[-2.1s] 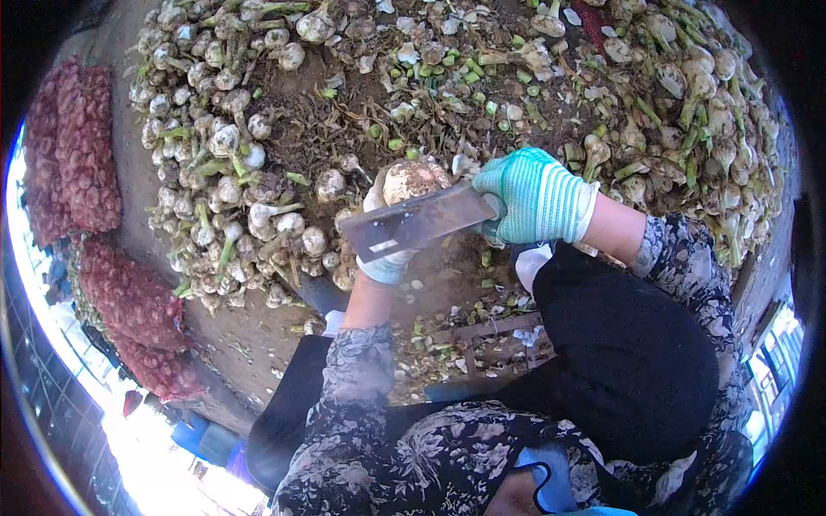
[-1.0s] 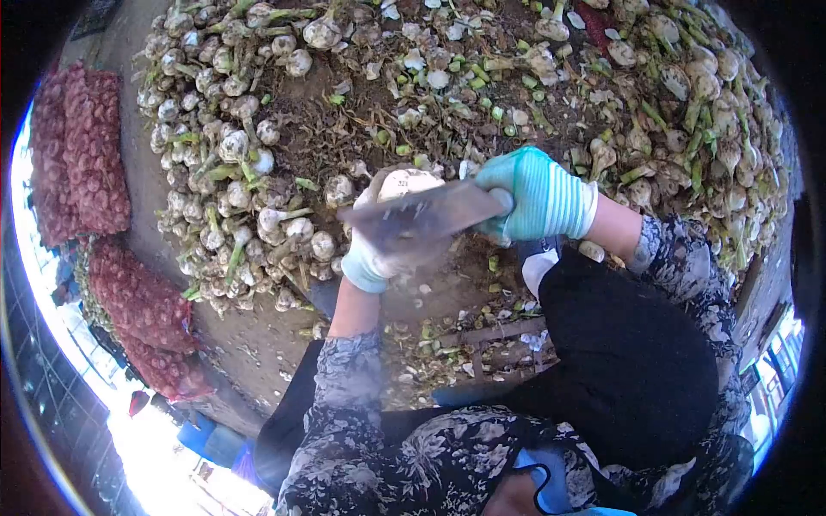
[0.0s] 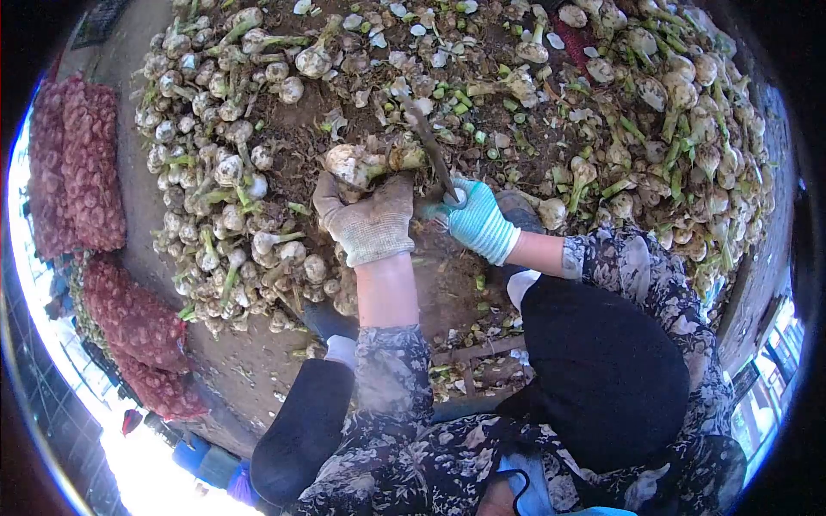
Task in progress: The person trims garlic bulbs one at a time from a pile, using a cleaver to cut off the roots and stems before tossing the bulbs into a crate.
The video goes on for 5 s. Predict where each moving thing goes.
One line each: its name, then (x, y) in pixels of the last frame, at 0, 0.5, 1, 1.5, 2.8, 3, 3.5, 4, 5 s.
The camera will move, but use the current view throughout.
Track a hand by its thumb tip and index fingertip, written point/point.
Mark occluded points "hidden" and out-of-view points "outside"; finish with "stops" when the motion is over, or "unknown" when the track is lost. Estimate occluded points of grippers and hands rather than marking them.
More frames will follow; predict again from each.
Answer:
steel cleaver: (430, 148) (462, 147) (424, 147) (481, 142) (407, 258) (473, 107) (411, 166) (426, 157) (451, 141)
large garlic bulb with thick stem: (351, 164) (345, 159) (371, 170) hidden hidden hidden hidden hidden hidden
dirty garlic bulb: hidden hidden hidden (322, 214) (386, 228) (396, 242) (333, 188) (603, 72) hidden
large white garlic bulb: (228, 170) (228, 170) (228, 170) (228, 170) (228, 170) (228, 170) (228, 170) (228, 170) (347, 180)
left hand: (323, 172)/(343, 146) (313, 168)/(344, 138) (332, 170)/(366, 141) (355, 194)/(313, 201) (385, 230)/(376, 202) (418, 250)/(379, 202) (316, 177)/(331, 172) (317, 164)/(292, 138) (340, 201)/(322, 178)
right hand: (422, 210)/(432, 205) (445, 196)/(452, 193) (448, 192)/(450, 171) (476, 184)/(480, 184) (475, 233)/(465, 209) (503, 157)/(506, 142) (407, 232)/(418, 218) (444, 220)/(449, 216) (451, 197)/(460, 189)

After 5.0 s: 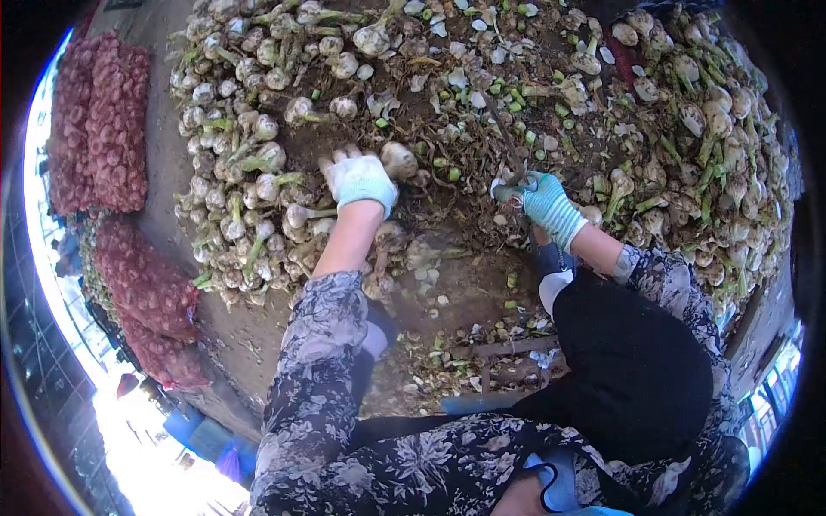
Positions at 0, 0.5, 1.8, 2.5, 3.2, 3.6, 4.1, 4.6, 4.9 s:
steel cleaver: (505, 137) (481, 156) (468, 198) (488, 135) (463, 168) (500, 181) (505, 167) (512, 149) (527, 121)
large white garlic bulb: (396, 161) (419, 172) (443, 192) (440, 184) (389, 155) (387, 107) hidden hidden hidden
left hand: (389, 181)/(372, 156) (406, 161)/(404, 144) (474, 224)/(439, 162) (456, 198)/(433, 156) (363, 143)/(391, 132) (372, 111)/(406, 80) (447, 83)/(436, 66) (333, 72)/(351, 89) (369, 107)/(337, 106)
right hand: (499, 191)/(508, 185) (511, 207)/(519, 196) (524, 208)/(516, 187) (518, 185)/(521, 169) (457, 218)/(466, 214) (492, 227)/(489, 224) (491, 211)/(496, 202) (502, 198)/(507, 196) (515, 176)/(523, 171)

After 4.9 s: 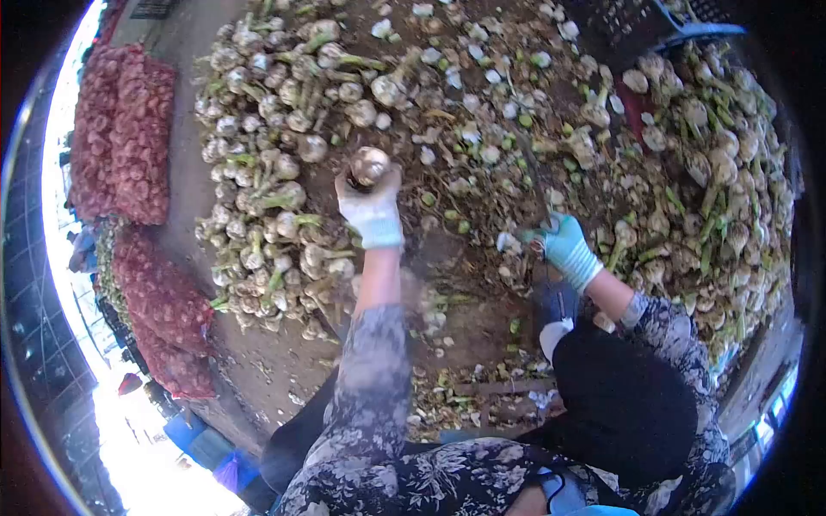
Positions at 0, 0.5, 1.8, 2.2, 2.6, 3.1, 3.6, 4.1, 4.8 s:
steel cleaver: (533, 181) (497, 222) (464, 286) (559, 177) (539, 184) (534, 236) (484, 213) hidden hidden
small garlic bulb: (370, 166) (461, 219) (470, 251) (460, 213) (457, 207) (476, 239) (467, 229) (706, 193) hidden
large garlic bulb with pale stem: (388, 89) (388, 89) (388, 89) (388, 89) (388, 89) (388, 89) (388, 89) (388, 89) (465, 166)
left hand: (385, 165)/(355, 160) (450, 234)/(448, 215) (480, 261)/(471, 231) (467, 213)/(463, 188) (452, 215)/(458, 181) (463, 224)/(473, 204) (456, 212)/(465, 198) (595, 175)/(574, 122) (477, 174)/(444, 158)
right hand: (519, 236)/(528, 228) (516, 271)/(516, 250) (534, 285)/(529, 263) (549, 217)/(561, 207) (529, 256)/(529, 243) (519, 280)/(535, 270) (509, 267)/(514, 253) (519, 245)/(524, 246) (521, 241)/(533, 239)

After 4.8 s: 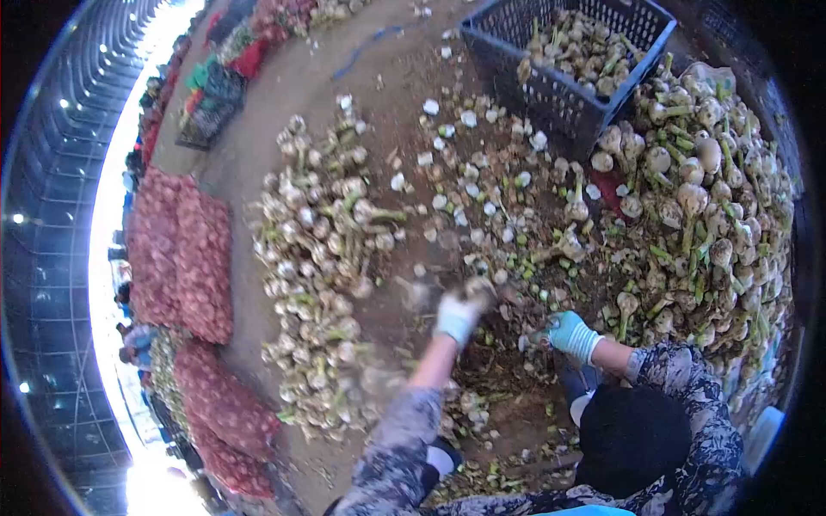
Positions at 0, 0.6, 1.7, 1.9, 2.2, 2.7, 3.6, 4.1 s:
steel cleaver: hidden hidden (494, 369) (552, 271) (520, 298) (522, 294) (479, 373) (519, 308)
large garlic bulb with pale stem: (478, 292) (486, 344) (487, 357) (492, 364) (440, 316) (439, 332) (476, 351) hidden
left hand: (486, 296)/(461, 287) (483, 329)/(491, 325) (489, 366)/(490, 343) (513, 372)/(489, 336) (427, 314)/(442, 304) (442, 341)/(447, 311) (461, 360)/(475, 342) (577, 330)/(561, 288)
right hand: (532, 339)/(544, 334) (540, 338)/(545, 323) (556, 342)/(551, 330) (579, 302)/(582, 290) (513, 356)/(518, 341) (524, 335)/(532, 327) (538, 357)/(527, 347) (534, 352)/(539, 340)

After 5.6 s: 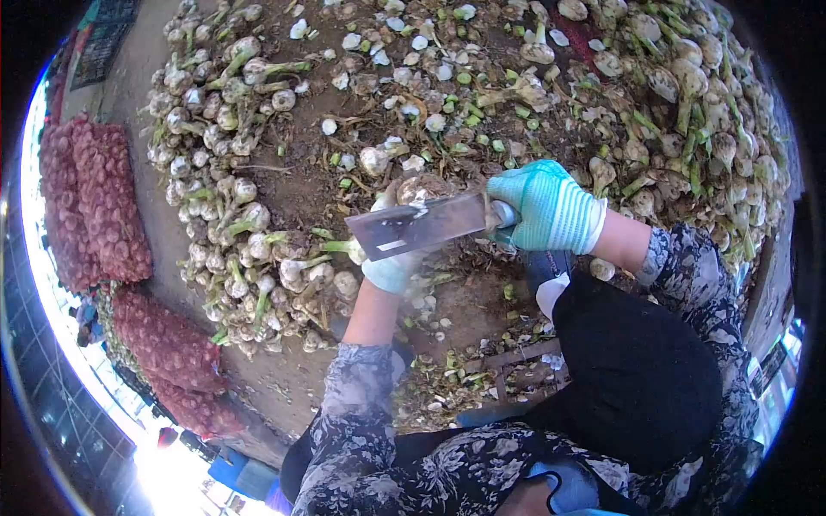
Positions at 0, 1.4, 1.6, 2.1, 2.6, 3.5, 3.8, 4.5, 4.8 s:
steel cleaver: (421, 226) (486, 115) (433, 157) (451, 149) (465, 143) (436, 223) (429, 246) (513, 99) (468, 132)
garlic bulb with pale green stem: (419, 193) (359, 172) (370, 157) (484, 117) hidden hidden hidden hidden hidden
small round garlic bulb: (373, 160) (373, 160) (373, 160) (373, 160) (373, 159) (419, 195) (424, 208) (413, 186) (403, 174)
left hand: (428, 209)/(410, 172) (347, 168)/(368, 154) (348, 154)/(373, 144) (433, 150)/(463, 105) (357, 148)/(370, 166) (458, 228)/(418, 179) (455, 227)/(416, 187) (400, 173)/(404, 158) (371, 159)/(401, 147)
right hand: (499, 231)/(496, 204) (493, 196)/(497, 179) (445, 232)/(453, 219) (476, 225)/(479, 216) (464, 202)/(488, 199) (517, 224)/(510, 203) (511, 235)/(501, 214) (533, 164)/(544, 151) (488, 205)/(513, 197)

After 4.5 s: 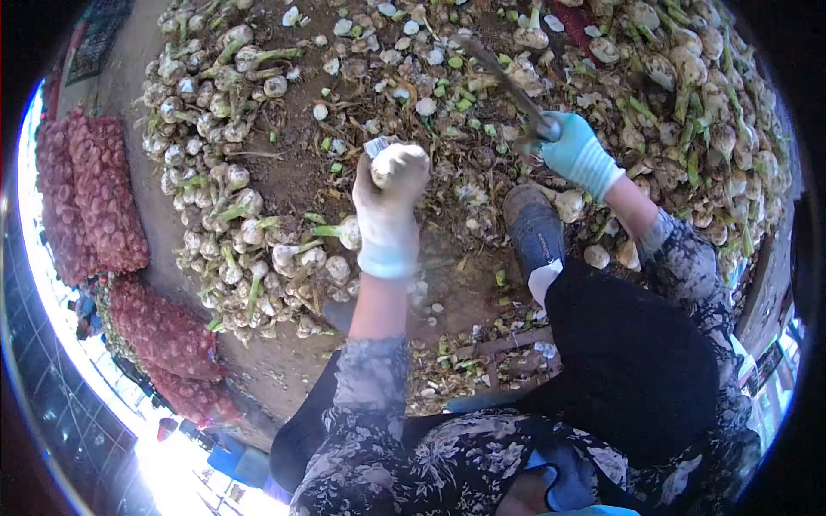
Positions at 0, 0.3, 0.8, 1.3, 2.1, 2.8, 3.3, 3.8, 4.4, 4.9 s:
steel cleaver: (503, 83) (456, 114) (422, 169) (480, 141) (438, 187) (397, 234) (415, 247) (405, 224) (511, 108) (435, 140)
small round garlic bulb: (399, 169) (390, 158) (413, 189) (412, 165) hidden hidden hidden hidden hidden hidden
garlic bulb with bright green stem: (351, 232) (351, 232) (351, 232) (351, 232) (351, 232) (386, 197) (404, 207) (406, 189) (395, 189) (348, 159)
left hand: (384, 155)/(389, 141) (357, 143)/(389, 131) (394, 158)/(417, 155) (387, 146)/(400, 144) (511, 202)/(438, 121) (378, 206)/(377, 171) (427, 228)/(403, 186) (416, 210)/(406, 172) (366, 176)/(394, 165) (319, 156)/(347, 139)
right hand: (524, 148)/(535, 135) (475, 188)/(502, 181) (470, 207)/(469, 183) (483, 202)/(489, 183) (496, 185)/(502, 167) (469, 229)/(462, 206) (497, 211)/(487, 194) (487, 210)/(470, 193) (510, 149)/(521, 138) (431, 213)/(440, 198)

